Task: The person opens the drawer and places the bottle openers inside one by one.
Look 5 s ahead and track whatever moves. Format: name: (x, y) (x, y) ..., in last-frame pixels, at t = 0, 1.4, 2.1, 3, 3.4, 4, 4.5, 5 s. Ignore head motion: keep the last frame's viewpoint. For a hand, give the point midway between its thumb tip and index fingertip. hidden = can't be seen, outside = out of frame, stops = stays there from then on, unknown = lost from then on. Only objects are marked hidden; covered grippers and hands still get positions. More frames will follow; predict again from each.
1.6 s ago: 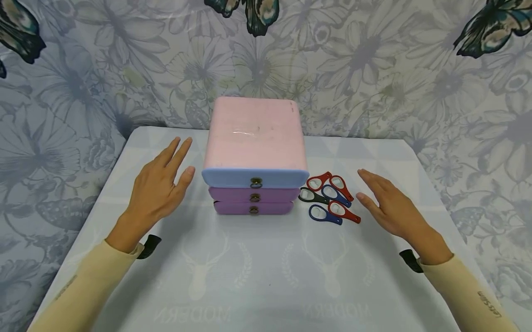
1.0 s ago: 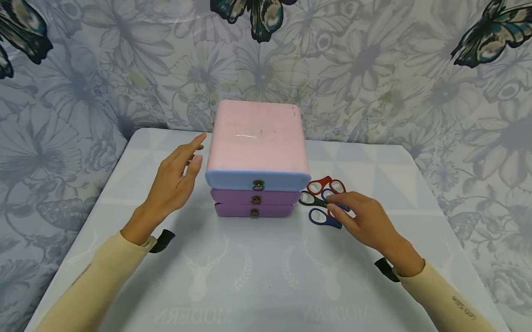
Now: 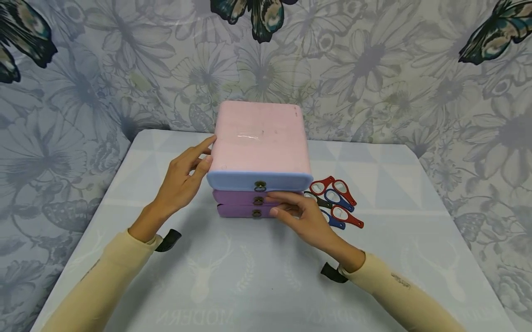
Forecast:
light blue drawer: (260, 182) (254, 184) (253, 192) (255, 206) (254, 208) (253, 208) (252, 213) (253, 213)
right hand: (269, 205) (248, 203) (251, 212) (251, 245) (250, 251) (249, 252) (246, 260) (244, 264)

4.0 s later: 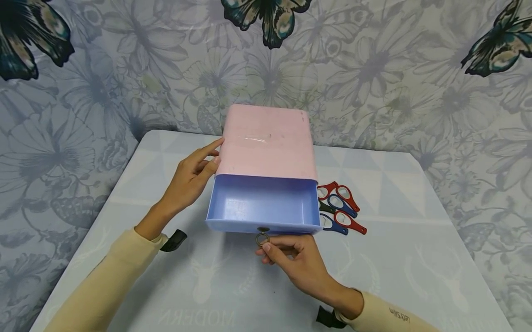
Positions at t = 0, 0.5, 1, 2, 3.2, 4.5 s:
right hand: (261, 249) (258, 258) (256, 262) (289, 256) (349, 226) (359, 228)

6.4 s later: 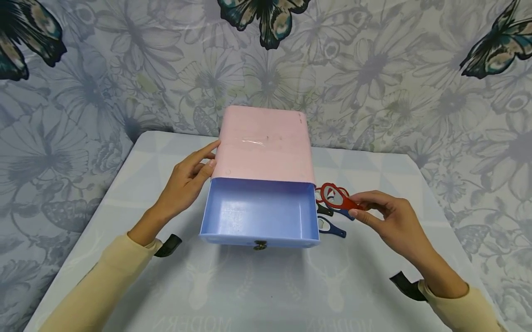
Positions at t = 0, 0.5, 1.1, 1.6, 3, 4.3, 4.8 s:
red bottle opener: (342, 200) (314, 201) (270, 214) (248, 214) (243, 217) stops
right hand: (350, 208) (326, 209) (283, 219) (261, 219) (263, 218) (316, 195) (326, 191)

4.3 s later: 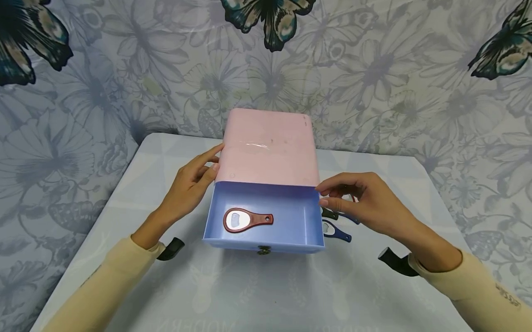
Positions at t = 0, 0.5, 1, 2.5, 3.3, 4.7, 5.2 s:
blue bottle opener: (334, 231) (334, 231) (334, 231) (334, 231) (335, 230) (342, 196) (343, 191)
right hand: (321, 198) (331, 194) (340, 198) (337, 234) (338, 235) (346, 203) (347, 198)

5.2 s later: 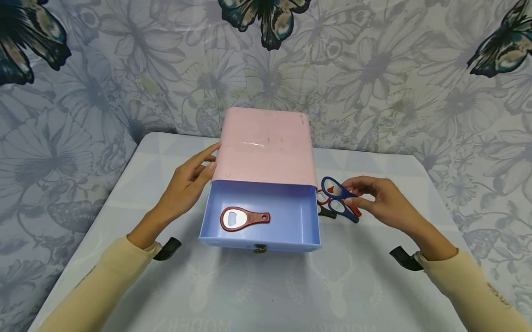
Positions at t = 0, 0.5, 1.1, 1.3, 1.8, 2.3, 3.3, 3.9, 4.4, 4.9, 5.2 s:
blue bottle opener: (338, 190) (335, 189) (330, 191) (323, 194) (306, 198) (290, 205) (285, 203) stops
right hand: (344, 196) (342, 194) (337, 197) (331, 198) (315, 203) (297, 209) (288, 208) (295, 212) (288, 259) (269, 292) (261, 284)

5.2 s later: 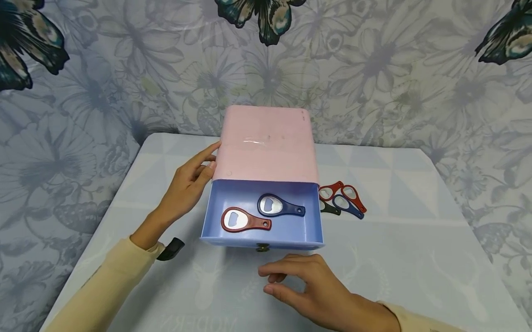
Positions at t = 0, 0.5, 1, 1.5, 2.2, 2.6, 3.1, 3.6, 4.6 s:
light blue drawer: (263, 217) (263, 217) (263, 216) (263, 215) (265, 208) (266, 204) (266, 195) (266, 190) (266, 189)
right hand: (261, 284) (262, 271) (262, 266) (258, 266) (262, 246) (261, 233) (261, 218) (264, 207) (268, 215)

